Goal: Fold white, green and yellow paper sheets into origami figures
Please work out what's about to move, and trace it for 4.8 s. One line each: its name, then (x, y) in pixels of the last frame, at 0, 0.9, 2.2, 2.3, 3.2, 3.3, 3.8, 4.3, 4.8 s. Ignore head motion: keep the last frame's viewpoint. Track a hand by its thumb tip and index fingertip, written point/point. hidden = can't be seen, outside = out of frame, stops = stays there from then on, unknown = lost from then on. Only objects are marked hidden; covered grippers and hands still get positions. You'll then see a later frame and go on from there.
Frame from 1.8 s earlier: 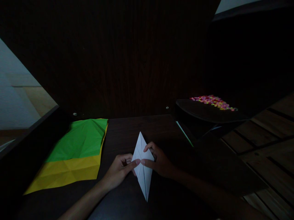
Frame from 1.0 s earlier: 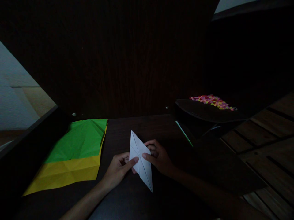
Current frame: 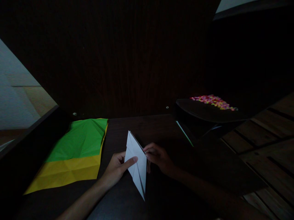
white origami paper: (136, 163) (138, 166) (139, 167) (139, 167) (139, 170) (138, 168) (134, 158) (137, 164) (139, 162)
left hand: (138, 159)/(139, 161) (141, 160)/(141, 163) (142, 164)/(144, 163) (142, 165)/(143, 166) (142, 169)/(143, 171) (142, 166)/(143, 165) (135, 155)/(136, 155) (139, 161)/(140, 162) (140, 162)/(133, 155)
right hand: (146, 156)/(144, 152) (142, 164)/(144, 153) (142, 161)/(147, 152) (142, 160)/(147, 152) (144, 157)/(148, 149) (143, 160)/(147, 149) (142, 164)/(146, 152) (143, 161)/(144, 161) (142, 163)/(143, 161)

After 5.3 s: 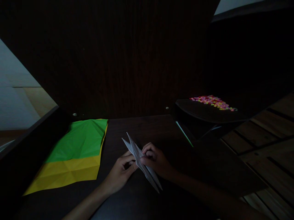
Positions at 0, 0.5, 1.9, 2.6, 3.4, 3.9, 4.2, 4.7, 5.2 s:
white origami paper: (142, 163) (141, 160) (142, 167) (143, 166) (142, 170) (141, 178) (142, 178) (144, 173) (144, 170)
left hand: (141, 163)/(146, 163) (141, 172)/(147, 165) (133, 158)/(141, 165) (136, 160)/(142, 169) (143, 166)/(143, 176) (145, 170)/(143, 183) (146, 172)/(142, 185) (144, 170)/(138, 182) (144, 171)/(146, 175)
right hand: (141, 160)/(144, 155) (141, 159)/(147, 155) (141, 164)/(138, 156) (142, 161)/(140, 154) (142, 161)/(141, 162) (141, 162)/(142, 163) (143, 158)/(146, 160) (143, 156)/(144, 155) (142, 159)/(145, 160)

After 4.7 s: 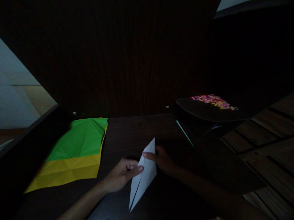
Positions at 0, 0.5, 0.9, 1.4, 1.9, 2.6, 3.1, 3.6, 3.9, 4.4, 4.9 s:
white origami paper: (144, 172) (144, 168) (145, 168) (140, 165) (138, 163) (138, 165) (137, 164) (138, 165) (139, 166) (141, 167) (141, 172)
left hand: (144, 168)/(138, 180) (144, 170)/(146, 173) (146, 174)/(150, 171) (142, 162)/(143, 168) (140, 157)/(144, 162) (140, 161)/(143, 164) (139, 160)/(141, 162) (141, 160)/(142, 163) (142, 162)/(145, 166) (143, 165)/(148, 164) (144, 168)/(146, 173)
right hand: (143, 155)/(144, 154) (142, 158)/(145, 159) (143, 157)/(145, 158) (141, 162)/(140, 155) (141, 161)/(142, 162) (142, 161)/(145, 164) (147, 154)/(147, 162) (145, 158)/(147, 163) (142, 162)/(146, 165) stops

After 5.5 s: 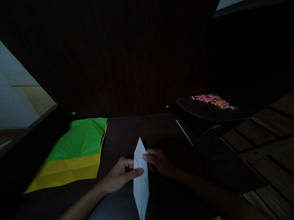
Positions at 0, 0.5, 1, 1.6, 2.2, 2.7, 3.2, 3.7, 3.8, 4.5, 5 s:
white origami paper: (141, 175) (140, 169) (135, 160) (140, 163) (140, 160) (140, 160) (141, 160) (141, 160) (140, 160) (139, 158) (138, 158)
left hand: (144, 171)/(147, 178) (143, 166)/(145, 171) (137, 155)/(137, 160) (140, 156)/(143, 165) (139, 156)/(139, 152) (137, 157)/(138, 156) (136, 160)/(138, 154) (136, 159)/(139, 156) (136, 159)/(139, 156) (137, 155)/(133, 152) (136, 156)/(134, 154)
right hand: (143, 156)/(147, 164) (141, 160)/(147, 167) (140, 163)/(146, 170) (142, 158)/(144, 154) (143, 156)/(145, 155) (144, 155)/(143, 155) (146, 155)/(143, 154) (146, 156)/(143, 154) (145, 155)/(143, 154) (143, 156)/(147, 150) (143, 156)/(147, 153)

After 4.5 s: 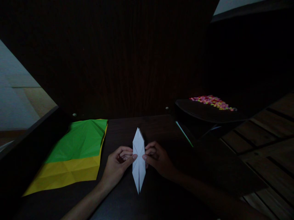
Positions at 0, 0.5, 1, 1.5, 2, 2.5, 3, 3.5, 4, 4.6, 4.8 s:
white origami paper: (139, 159) (138, 159) (139, 161) (142, 162) (143, 165) (140, 162) (139, 160) (138, 159) (138, 162) (138, 166) (138, 168)
left hand: (137, 156)/(133, 153) (136, 158)/(134, 155) (138, 158)/(135, 167) (141, 161)/(141, 169) (143, 162)/(142, 171) (139, 158)/(140, 167) (137, 157)/(140, 163) (137, 155)/(140, 159) (140, 161)/(141, 159) (139, 157)/(141, 164) (138, 156)/(143, 164)
right hand: (143, 157)/(146, 151) (142, 158)/(147, 155) (143, 159)/(144, 159) (142, 161)/(143, 160) (142, 162)/(145, 156) (144, 157)/(147, 161) (142, 156)/(144, 161) (142, 157)/(144, 155) (143, 160)/(141, 160) (143, 160)/(146, 154) (143, 159)/(146, 150)

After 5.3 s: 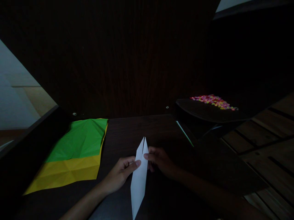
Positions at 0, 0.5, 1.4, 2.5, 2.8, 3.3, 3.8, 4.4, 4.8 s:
white origami paper: (140, 174) (138, 180) (142, 188) (138, 162) (136, 158) (125, 149) (137, 165) (139, 165) (140, 164)
left hand: (143, 162)/(149, 168) (143, 166)/(143, 174) (149, 184)/(147, 186) (139, 158)/(139, 160) (139, 158)/(136, 164) (127, 148)/(127, 150) (139, 159)/(137, 164) (136, 155)/(132, 147) (135, 160)/(137, 153)
right hand: (144, 155)/(146, 159) (143, 155)/(145, 163) (141, 166)/(149, 169) (141, 160)/(146, 167) (140, 164)/(142, 161) (140, 160)/(140, 165) (142, 163)/(142, 154) (143, 157)/(142, 156) (146, 160)/(143, 155)

